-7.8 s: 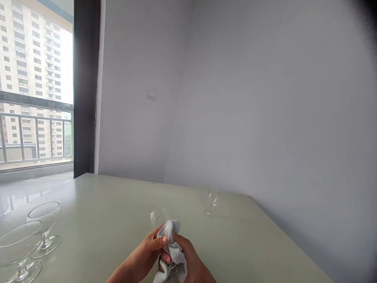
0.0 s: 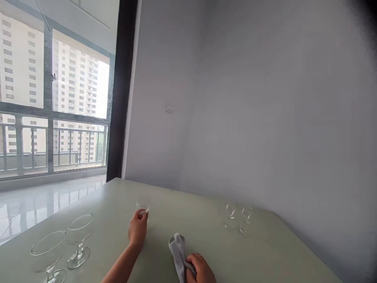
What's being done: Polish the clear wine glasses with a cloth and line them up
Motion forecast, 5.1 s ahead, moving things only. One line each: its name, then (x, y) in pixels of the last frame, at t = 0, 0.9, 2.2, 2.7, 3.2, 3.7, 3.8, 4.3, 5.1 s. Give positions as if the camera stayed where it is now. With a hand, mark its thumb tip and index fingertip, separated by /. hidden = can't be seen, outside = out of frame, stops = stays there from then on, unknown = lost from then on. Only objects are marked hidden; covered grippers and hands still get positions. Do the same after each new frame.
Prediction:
light grey cloth: (178, 254) (204, 246) (193, 258) (197, 263) (201, 253) (197, 254) (198, 253) (197, 254) (202, 247)
small clear wine glass: (143, 213) (176, 223) (192, 254) (192, 260) (196, 247) (198, 242) (197, 243) (199, 241) (191, 261)
left hand: (146, 210)/(145, 212) (177, 231)/(177, 231) (177, 247)/(186, 248) (186, 276)/(182, 262) (187, 251)/(184, 253) (186, 244)/(190, 241) (186, 247)/(187, 246) (185, 240)/(192, 236) (189, 257)/(186, 275)
right hand: (194, 272)/(187, 265) (220, 235)/(211, 237) (189, 269)/(184, 261) outside/(191, 280) (202, 258)/(198, 253) (204, 243)/(200, 246) (201, 251)/(197, 248) (205, 242)/(200, 247) unknown

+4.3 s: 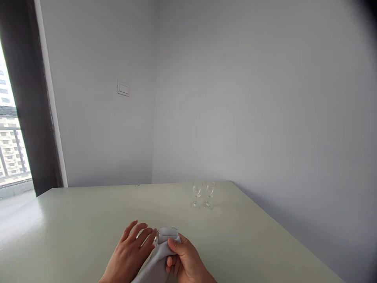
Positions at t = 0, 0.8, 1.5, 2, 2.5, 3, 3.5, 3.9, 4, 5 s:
light grey cloth: (160, 255) (166, 244) (170, 235) (182, 238) (176, 245) (169, 253) (166, 243) (162, 262) (166, 254) hidden
small clear wine glass: (164, 237) (153, 265) (158, 231) (159, 232) (159, 233) (159, 234) (164, 235) (152, 235) (151, 234) (140, 234)
left hand: (148, 242)/(156, 235) (148, 265)/outside (158, 246)/(162, 252) unknown

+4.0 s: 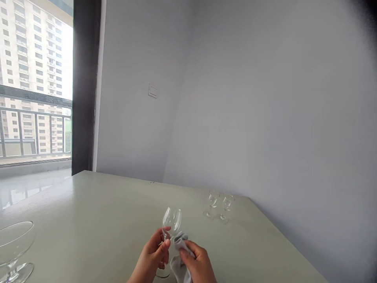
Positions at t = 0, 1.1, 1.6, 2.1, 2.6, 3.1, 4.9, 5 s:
light grey cloth: (180, 256) hidden (181, 256) (180, 254) (172, 260) hidden hidden (167, 256)
small clear wine glass: (170, 232) (159, 229) (152, 231) (152, 240) (152, 260) (173, 256) (239, 208) (240, 210)
left hand: (171, 238)/(172, 231) (167, 233)/(166, 245) (167, 243)/(166, 242) (172, 243)/(168, 245) (169, 249)/(167, 251) (180, 254)/(175, 261) unknown

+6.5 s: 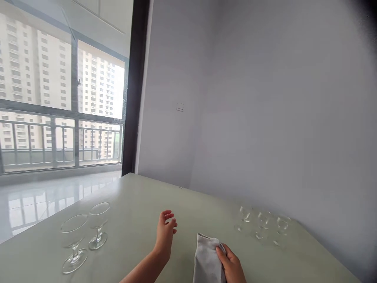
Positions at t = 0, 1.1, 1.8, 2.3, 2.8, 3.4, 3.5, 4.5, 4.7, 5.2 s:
light grey cloth: (207, 259) (206, 258) (215, 245) (205, 250) (205, 258) (206, 256) (211, 262) (209, 256) (210, 254) (211, 251)
wide clear wine glass: (99, 224) hidden (197, 240) (197, 245) (199, 249) (206, 248) (202, 261) (211, 244) (208, 244) (210, 241)
right hand: (216, 245)/(215, 250) (215, 246)/(216, 256) (217, 243)/(213, 242) (203, 271)/(199, 241) (196, 270)/(192, 260) (210, 262)/(208, 249) outside/(213, 275) (214, 246)/(211, 249) (211, 251)/(209, 250) (216, 245)/(215, 245)

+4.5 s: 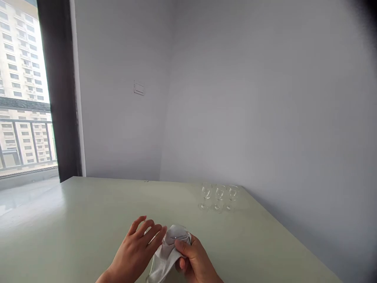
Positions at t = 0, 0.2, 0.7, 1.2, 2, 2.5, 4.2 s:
light grey cloth: (170, 252) (170, 249) (171, 246) (175, 243) (186, 227) (182, 225) (167, 244)
wide clear wine glass: (172, 237) (170, 238) (172, 234) (169, 242) (168, 237) (161, 219) (175, 230)
left hand: (158, 237)/(167, 231) (159, 239)/(164, 233) (153, 235)/(163, 226) (160, 255)/(154, 259) (161, 245)/(164, 251) (159, 230)/(161, 232) (171, 246)/(175, 259)
right hand: (174, 240)/(173, 242) (170, 247)/(170, 244) (176, 237)/(176, 236) (179, 265)/(172, 265) (192, 229)/(185, 215) (191, 236)/(179, 241) (183, 235)/(171, 232)

